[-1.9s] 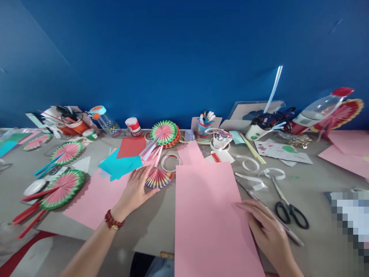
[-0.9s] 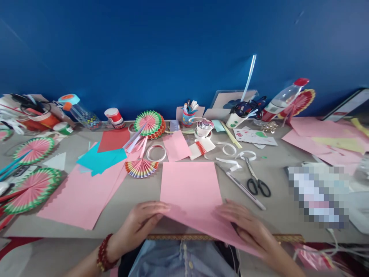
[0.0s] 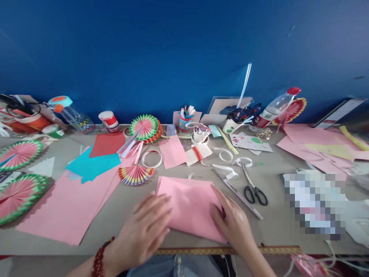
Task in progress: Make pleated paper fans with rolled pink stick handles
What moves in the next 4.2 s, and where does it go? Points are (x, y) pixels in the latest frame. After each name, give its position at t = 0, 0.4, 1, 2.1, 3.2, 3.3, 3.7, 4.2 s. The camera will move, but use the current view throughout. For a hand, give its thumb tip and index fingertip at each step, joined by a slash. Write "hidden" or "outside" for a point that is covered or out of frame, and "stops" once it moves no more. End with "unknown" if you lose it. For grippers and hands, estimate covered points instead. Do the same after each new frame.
large pink paper sheet: (190, 206) (186, 200) (180, 192) (182, 186) (192, 186) (193, 187) (193, 190) (189, 194)
left hand: (162, 224)/(173, 207) (178, 242)/(181, 206) (176, 238)/(181, 204) (172, 235)/(182, 205) (171, 229)/(182, 206) (171, 230)/(182, 206) (172, 233)/(183, 207) (174, 238)/(182, 208)
right hand: (216, 204)/(213, 184) (212, 195)/(203, 186) (211, 194)/(204, 185) (210, 193)/(202, 186) (214, 193)/(205, 186) (214, 194)/(205, 186) (215, 193)/(206, 188) (202, 209)/(197, 200)

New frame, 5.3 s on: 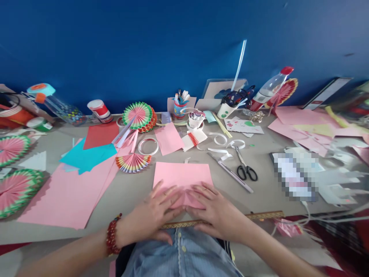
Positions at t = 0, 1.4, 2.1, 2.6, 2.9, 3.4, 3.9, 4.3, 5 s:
large pink paper sheet: (183, 184) (194, 176) (194, 176) (194, 176) (194, 176) (194, 176) (194, 176) (194, 176) (184, 180)
small pink paper piece: (169, 138) (169, 138) (175, 180) (170, 184) (169, 184) (170, 184) (168, 177) (162, 130) (162, 131)
left hand: (170, 241)/(187, 207) (146, 233)/(156, 208) (147, 242)/(155, 207) (148, 237)/(156, 207) (147, 238)/(154, 205) (148, 239)/(157, 209) (151, 195)/(157, 180) (156, 137)/(158, 131) (176, 234)/(188, 201)
right hand: (195, 227)/(183, 208) (197, 160)/(194, 147) (186, 169)/(180, 167) (182, 177)/(175, 177) (181, 177)/(175, 178) (181, 177)/(175, 178) (187, 174)/(177, 172) (199, 174)/(195, 162) (193, 204)/(186, 198)

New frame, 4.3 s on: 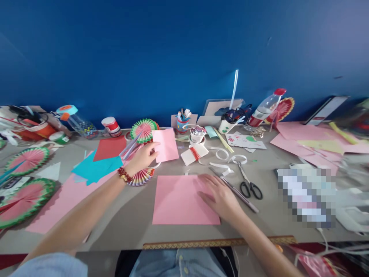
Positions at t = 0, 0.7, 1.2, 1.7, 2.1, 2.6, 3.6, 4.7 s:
large pink paper sheet: (184, 199) (186, 195) (185, 198) (185, 199) (185, 199) (186, 202) (185, 200) (180, 181)
silver craft knife: (240, 195) (240, 195) (240, 195) (240, 195) (240, 195) (240, 195) (240, 195) (229, 185)
left hand: (159, 152)/(161, 146) (176, 255)/(189, 218) (147, 264)/(162, 223) (144, 255)/(157, 223) (146, 244)/(157, 223) (148, 235)/(156, 219) (158, 205)/(163, 203) (152, 189)/(152, 176)
right hand: (200, 190)/(197, 177) (194, 221)/(187, 215) (222, 233)/(211, 222) (206, 196)/(201, 181) (199, 190)/(195, 173) (201, 181)/(199, 183) (193, 190)/(185, 192) (232, 186)/(227, 182)

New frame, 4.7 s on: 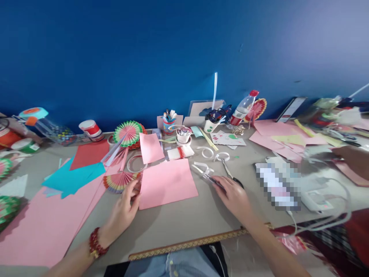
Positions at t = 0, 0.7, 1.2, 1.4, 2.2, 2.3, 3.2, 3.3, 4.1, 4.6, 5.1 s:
silver craft knife: (214, 182) (210, 188) (215, 196) (215, 198) (213, 204) (209, 204) (199, 207) (195, 206) (181, 209) (170, 211) (162, 212)
left hand: (138, 194)/(138, 180) (152, 207)/(158, 189) (184, 229)/(196, 198) unknown
right hand: (217, 183)/(212, 179) (217, 189)/(210, 186) (224, 198)/(215, 195) (225, 199)/(213, 197) (224, 209)/(210, 203) (222, 210)/(208, 203) (210, 213)/(197, 206) (208, 213)/(195, 206) (193, 215)/(181, 208) (182, 217)/(171, 210) (171, 217)/(162, 210)

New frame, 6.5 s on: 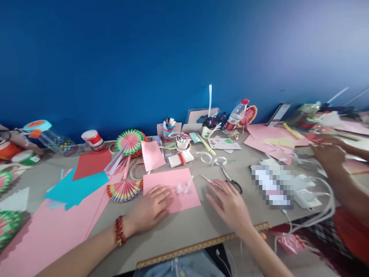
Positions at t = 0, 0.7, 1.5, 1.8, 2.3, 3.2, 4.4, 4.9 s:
silver craft knife: (216, 185) (225, 191) stops
curled white backing strip: (184, 187) (213, 155) (191, 121) (180, 136) (179, 137) hidden (180, 138) (179, 137)
white backing strip loop: (206, 158) (206, 157) (192, 123) (181, 138) (180, 139) hidden (181, 140) (180, 139)
white backing strip loop: (220, 161) (218, 159) (192, 123) (181, 138) (180, 139) hidden (181, 140) (180, 139)
left hand: (169, 211)/(177, 199) (167, 215)/(177, 203) (167, 215)/(177, 201) (167, 215)/(175, 203) (168, 216)/(177, 202) (178, 167)/(183, 154) (181, 144)/(182, 141) (179, 144)/(184, 139)
right hand: (210, 194)/(207, 184) (217, 155)/(217, 157) (190, 125)/(192, 126) (185, 137)/(185, 139) (187, 141)/(186, 145) unknown

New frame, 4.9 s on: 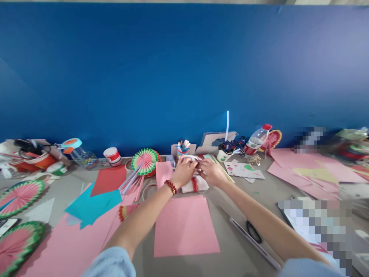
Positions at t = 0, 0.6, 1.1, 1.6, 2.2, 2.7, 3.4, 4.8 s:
large pink paper sheet: (186, 225) (186, 225) (183, 224) (187, 225) (199, 228) (256, 249) (209, 248) (205, 242)
left hand: (194, 168)/(198, 163) (181, 172)/(186, 173) (152, 227)/(161, 222) (159, 240)/(161, 221) (168, 245)/(168, 218) (174, 245)/(178, 234) (192, 173)/(194, 176) (200, 154)/(200, 157)
right hand: (199, 170)/(197, 170) (200, 168)/(197, 168) (200, 222)/(193, 216) (201, 214)/(201, 193) (215, 217)/(213, 217) (259, 215)/(260, 228) (238, 231)/(239, 231) (233, 227)/(234, 225)

